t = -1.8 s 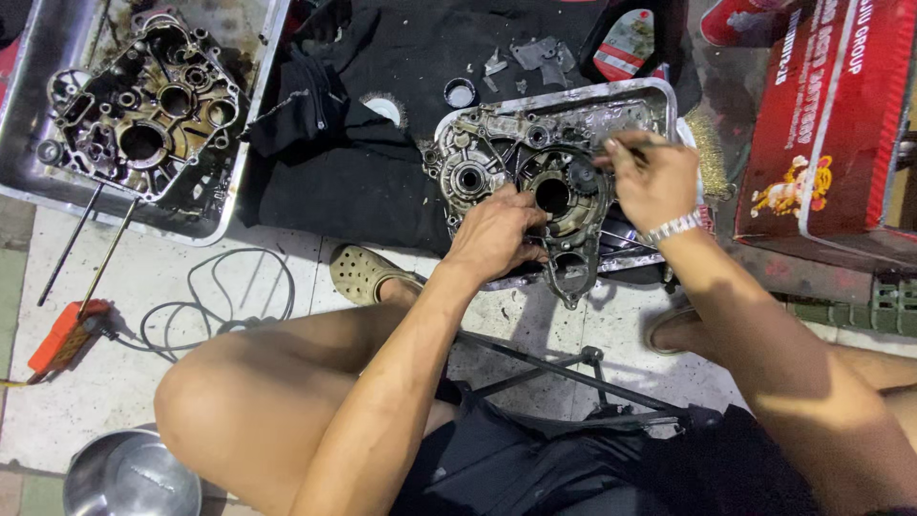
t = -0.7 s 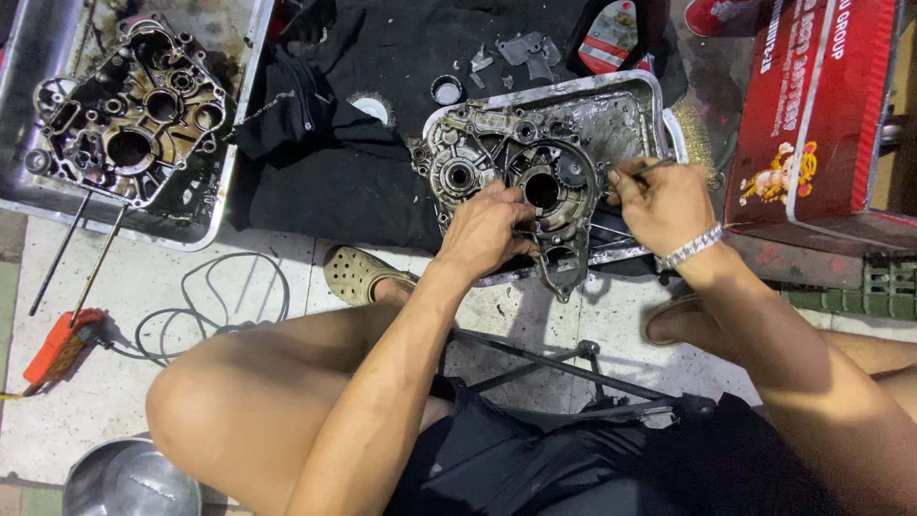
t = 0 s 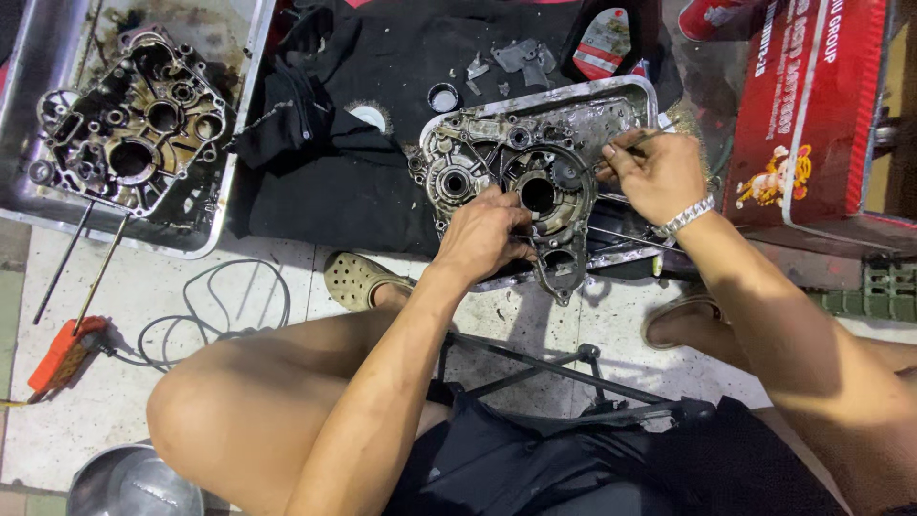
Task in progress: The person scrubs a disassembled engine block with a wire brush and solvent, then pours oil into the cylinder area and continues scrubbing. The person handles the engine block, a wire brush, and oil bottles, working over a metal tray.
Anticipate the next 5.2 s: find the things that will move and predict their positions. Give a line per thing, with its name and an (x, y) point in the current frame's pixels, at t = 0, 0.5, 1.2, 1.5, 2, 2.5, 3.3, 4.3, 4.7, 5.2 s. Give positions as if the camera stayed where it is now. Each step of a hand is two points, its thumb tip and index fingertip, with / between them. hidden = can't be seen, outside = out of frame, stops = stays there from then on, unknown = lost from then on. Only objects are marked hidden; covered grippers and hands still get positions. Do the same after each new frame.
thin metal scraper tool: (628, 153) (610, 147) (593, 139) (579, 131) (594, 140) (550, 173) (612, 181) (628, 185) (652, 222) (636, 208)
left hand: (525, 256)/(531, 219) (528, 257)/(529, 218) (529, 259)/(532, 220) (530, 261)/(533, 220) (527, 259)/(528, 220) (522, 257)/(523, 220) (499, 235)/(434, 162) stops
right hand: (609, 150)/(607, 151) (588, 151)/(585, 150) (584, 136)/(586, 137) (567, 126)/(571, 130) (572, 134)/(570, 136) (520, 171)/(515, 166) (600, 186)/(601, 190) (613, 186)/(613, 191) (615, 216)/(616, 209) (608, 214)/(601, 210)

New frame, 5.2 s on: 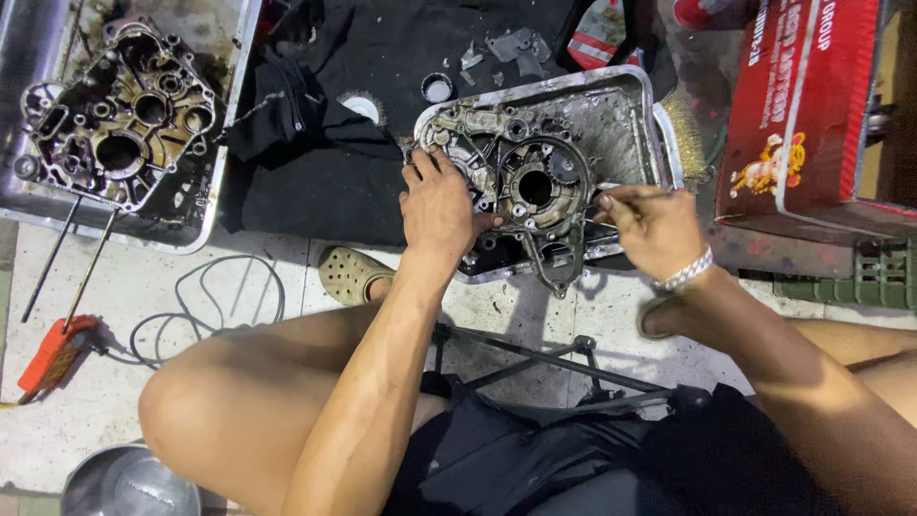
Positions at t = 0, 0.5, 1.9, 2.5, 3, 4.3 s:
thin metal scraper tool: (638, 198) (639, 204) (642, 261) (692, 235) (604, 213) (520, 212)
left hand: (498, 227)/(431, 152) (495, 231)/(432, 150) (495, 233)/(433, 153) (495, 232)/(432, 152) (481, 243)/(437, 152) (475, 239)/(435, 153)
right hand: (610, 204)/(602, 200) (614, 207)/(608, 206) (611, 243)/(607, 230) (675, 209)/(670, 196) (585, 204)/(572, 200) (506, 210)/(501, 211)

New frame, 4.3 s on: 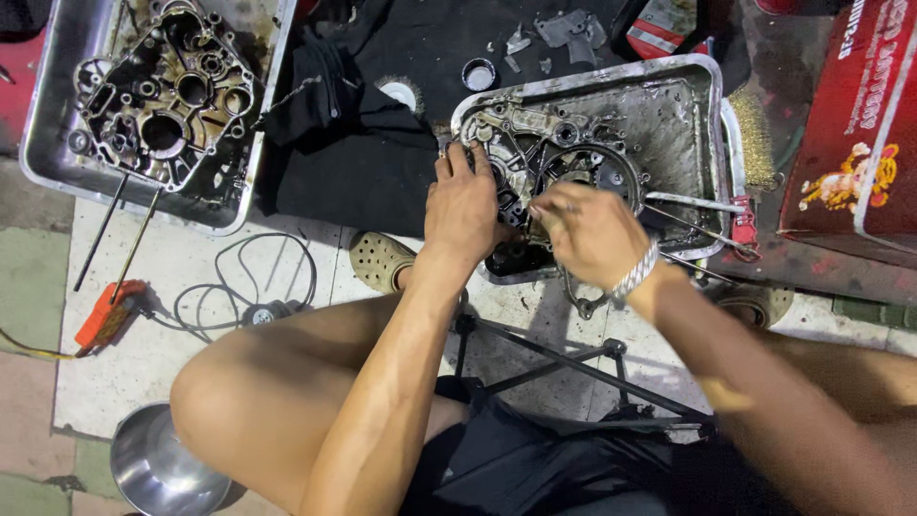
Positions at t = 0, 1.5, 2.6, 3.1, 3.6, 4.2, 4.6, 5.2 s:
engine crankcase half with bearing: (537, 186) (550, 192) stops
thin metal scraper tool: (556, 211) (651, 255) (611, 242) (606, 236) (600, 183) (611, 166) (663, 206) (647, 254)
right hand: (541, 208)/(535, 208) (613, 246)/(604, 242) (591, 246)/(584, 246) (593, 245)/(591, 256) (579, 205)/(589, 218) (585, 191)/(591, 207) (645, 207)/(644, 211) (634, 256)/(625, 242)

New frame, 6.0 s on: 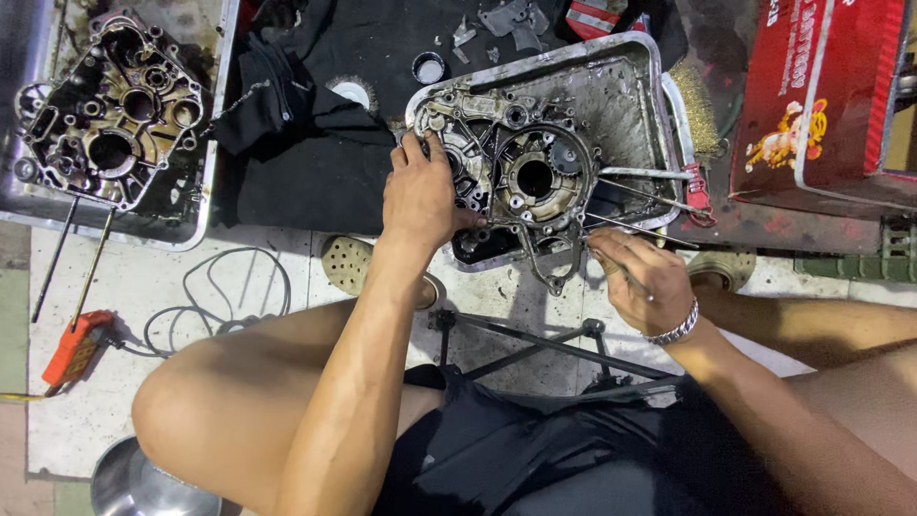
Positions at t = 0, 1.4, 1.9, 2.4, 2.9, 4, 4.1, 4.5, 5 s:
engine crankcase half with bearing: (509, 176) (512, 175) (512, 179) (514, 174) (515, 179) (503, 154) (498, 154) (512, 143) (503, 141)
thin metal scraper tool: (625, 272) (636, 258) (704, 155) (699, 98) stops
white toothbrush-style brush: (648, 173) (648, 173) (648, 173) (648, 173) (648, 173) (648, 173) (597, 198) (611, 181) (575, 139)
left hand: (477, 225)/(427, 133) (478, 226)/(429, 134) (477, 226)/(428, 132) (477, 224)/(426, 131) (476, 215)/(435, 209) (479, 154)/(417, 69) (478, 170)/(419, 99) (534, 200)/(480, 95) (565, 217)/(506, 108)
right hand: (602, 258)/(592, 239) (609, 254)/(605, 247) (709, 168)/(703, 128) (601, 262)/(602, 240) (615, 200)/(633, 141) (581, 240)/(569, 235) (625, 213)/(623, 189) (647, 216)/(648, 208) (610, 225)/(595, 172)

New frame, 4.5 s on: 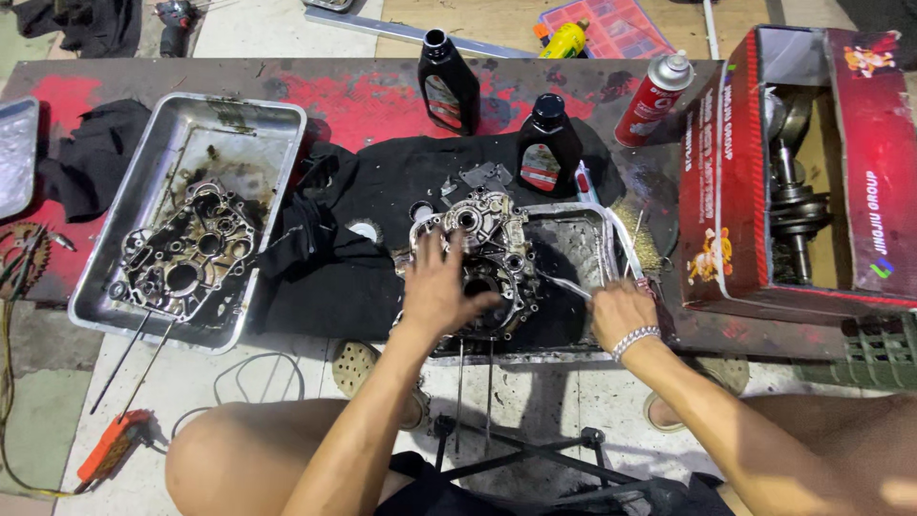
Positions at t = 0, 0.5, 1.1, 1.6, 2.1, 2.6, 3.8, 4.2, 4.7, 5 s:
thin metal scraper tool: (638, 226) (638, 226) (638, 226) (638, 226) (638, 226) (638, 226) (633, 226) (643, 217) (643, 210) (643, 248)
white toothbrush-style brush: (573, 288) (529, 257) (528, 227) (532, 233) (523, 244) (523, 233) (567, 301) stops
left hand: (495, 303)/(451, 229) (522, 316)/(471, 236) (522, 309)/(473, 230) (521, 307)/(472, 230) (516, 306)/(471, 229) (519, 309)/(472, 231) (523, 309)/(472, 230) stops
right hand: (603, 315)/(605, 309) (562, 322)/(544, 280) (549, 291)/(540, 248) (547, 293)/(541, 248) (533, 302)/(528, 262) (538, 291)/(532, 255) (630, 266)/(631, 251) (639, 259)/(639, 259) (636, 251)/(630, 239) (653, 252)/(636, 245)

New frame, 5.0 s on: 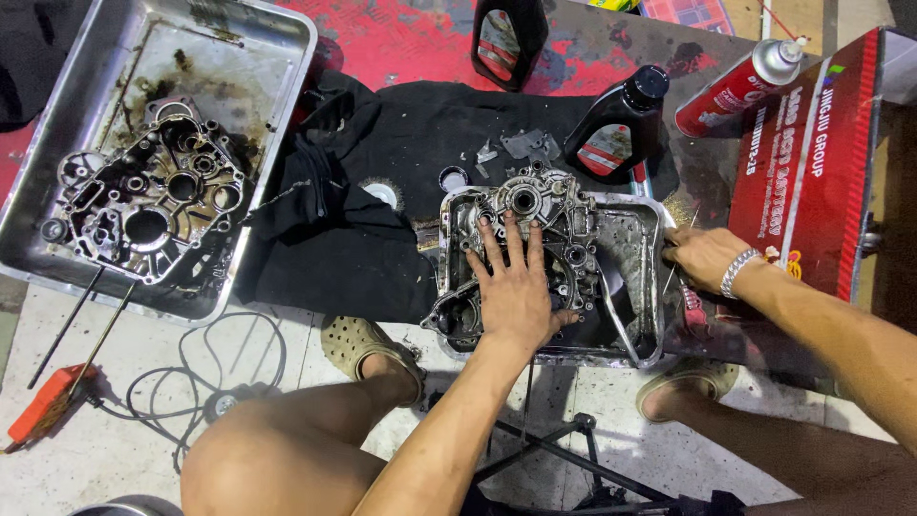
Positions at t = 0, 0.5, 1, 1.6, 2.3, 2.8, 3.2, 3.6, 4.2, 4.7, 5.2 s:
thin metal scraper tool: (676, 258) (720, 153) (589, 164) (610, 162) (613, 164) (608, 167) (623, 155) (630, 157) (616, 168) (613, 175) (636, 161)
right hand: (686, 264)/(668, 252) (715, 189)/(721, 170) (581, 181)/(583, 161) (592, 170)/(603, 159) (591, 167)/(607, 161) (591, 173)/(606, 161) (607, 155)/(622, 152) (611, 153)/(624, 153) (596, 167)/(607, 165) (591, 173)/(602, 172) (615, 152)/(628, 156)

